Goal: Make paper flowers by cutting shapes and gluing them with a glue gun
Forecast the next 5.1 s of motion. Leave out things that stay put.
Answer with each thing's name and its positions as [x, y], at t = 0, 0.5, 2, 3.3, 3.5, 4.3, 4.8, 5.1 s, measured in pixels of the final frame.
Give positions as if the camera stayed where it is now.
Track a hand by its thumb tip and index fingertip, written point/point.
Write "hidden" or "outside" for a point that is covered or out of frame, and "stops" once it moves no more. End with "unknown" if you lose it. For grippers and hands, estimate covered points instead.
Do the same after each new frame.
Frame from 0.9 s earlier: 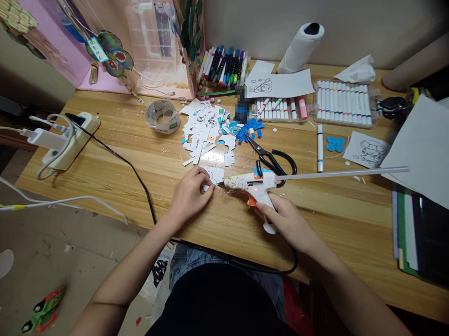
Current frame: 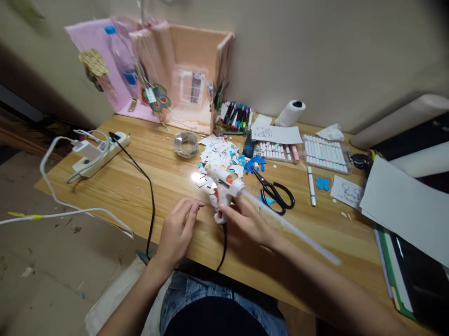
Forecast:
white hot glue gun: [224, 186] [148, 156] [143, 152] stops
black scissors: [270, 189] [270, 189] [280, 194] [287, 209] [282, 214] [280, 218] stops
white paper flower cutout: [208, 195] [208, 195] [228, 196] [265, 172] [262, 172] [266, 180] [265, 179] [265, 177]
left hand: [198, 206]/[206, 206] [153, 184]/[151, 170] [226, 196]/[222, 191] [266, 176]/[260, 179] [266, 177]/[260, 176] [272, 186]/[262, 186] [268, 184]/[258, 185] [267, 181]/[257, 186]
right hand: [220, 207]/[215, 203] [144, 166]/[146, 161] [286, 207]/[291, 205] [316, 202]/[273, 208] [312, 215]/[271, 220] [304, 222]/[272, 226] [296, 227]/[274, 228] [300, 227]/[275, 228]

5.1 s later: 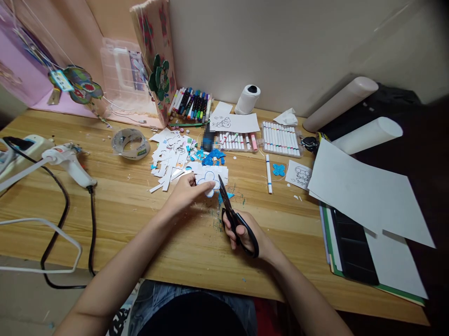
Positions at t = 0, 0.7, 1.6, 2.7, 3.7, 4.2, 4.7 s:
white paper flower cutout: [211, 178] [212, 183] [212, 180] [210, 182] [218, 180] [222, 182] [222, 182]
left hand: [216, 182]/[209, 187] [214, 188]/[203, 192] [211, 181]/[203, 185] [211, 182]/[203, 182] [219, 182]/[213, 182] [222, 189]/[220, 184] [225, 191]/[223, 185]
right hand: [242, 232]/[228, 229] [241, 232]/[227, 233] [240, 229]/[230, 233] [237, 232]/[231, 234] [247, 225]/[228, 226] [258, 223]/[229, 228] [244, 223]/[226, 225]

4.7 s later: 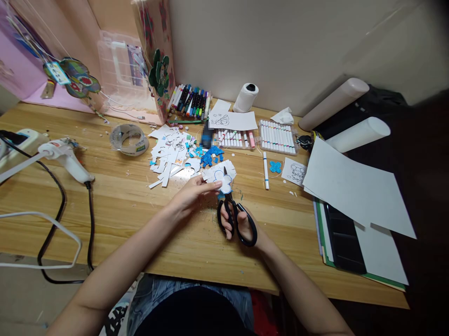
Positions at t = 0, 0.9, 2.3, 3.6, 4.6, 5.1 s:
white paper flower cutout: [221, 177] [216, 185] [206, 188] [206, 184] [213, 173] [213, 176]
left hand: [224, 185]/[222, 180] [219, 183]/[211, 187] [213, 187]/[200, 193] [211, 185]/[202, 193] [218, 177]/[213, 180] [220, 181]/[215, 181]
right hand: [243, 216]/[225, 219] [242, 219]/[223, 224] [241, 223]/[224, 229] [239, 226]/[226, 228] [246, 216]/[224, 223] [242, 219]/[222, 223]

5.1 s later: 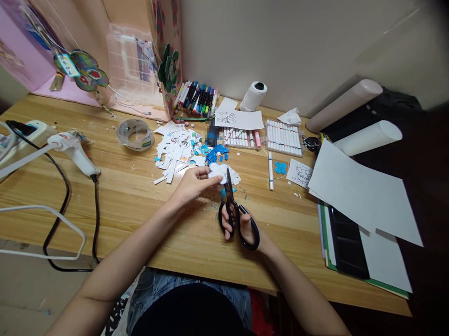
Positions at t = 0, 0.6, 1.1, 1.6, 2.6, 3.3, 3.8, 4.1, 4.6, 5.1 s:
black scissors: [234, 210] [233, 209] [232, 211] [233, 211] [232, 212] [231, 215] [230, 217] [232, 211] [246, 187] [237, 179]
white paper flower cutout: [219, 174] [217, 173] [215, 174] [219, 180] [220, 184] [212, 189] [206, 193] [209, 186] [213, 174] [194, 191]
left hand: [226, 179]/[221, 179] [222, 177]/[215, 182] [221, 174]/[215, 179] [224, 179]/[220, 182] [223, 178]/[218, 182] [216, 183]/[211, 187] [213, 189]/[206, 191] [216, 181]/[210, 183] [218, 171]/[215, 171] [201, 187]/[197, 190]
right hand: [248, 218]/[226, 221] [242, 224]/[228, 222] [242, 227]/[229, 223] [248, 225]/[226, 223] [249, 230]/[225, 225] [242, 231]/[226, 227] [239, 231]/[226, 231] [235, 220]/[227, 223] [235, 192]/[244, 194] [234, 185]/[238, 182]

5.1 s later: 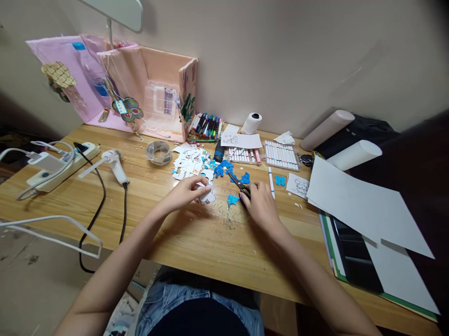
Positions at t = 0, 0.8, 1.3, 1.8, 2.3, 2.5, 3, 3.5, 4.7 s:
white hot glue gun: [114, 163] [114, 163] [114, 163] [112, 167] [209, 169] [232, 186] [223, 205] [221, 209] [217, 207]
white paper flower cutout: [208, 193] [211, 187] [180, 206] [179, 206] [177, 206] [182, 205] stops
left hand: [213, 189]/[210, 193] [177, 183]/[180, 190] [132, 197]/[128, 191] [122, 188]/[123, 180] [178, 212]/[181, 202] [186, 211]/[187, 201] [188, 211]/[187, 213] stops
right hand: [240, 193]/[243, 191] [217, 186]/[219, 190] [185, 201]/[185, 201] [109, 177]/[115, 177] [203, 183]/[202, 189] [229, 198]/[225, 200] [223, 217]/[226, 226] [222, 221]/[227, 231] [218, 218]/[224, 235]

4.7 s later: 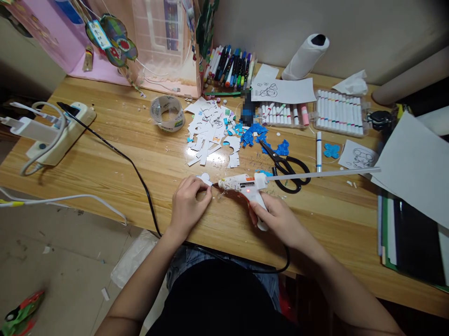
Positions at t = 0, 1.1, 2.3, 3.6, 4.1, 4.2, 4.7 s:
white hot glue gun: [249, 188] [250, 187] [257, 183] [254, 184] [246, 188] stops
right hand: [249, 201]/[256, 219] [250, 200]/[256, 218] [257, 194]/[260, 215] [255, 196]/[260, 218] [248, 201]/[254, 218] stops

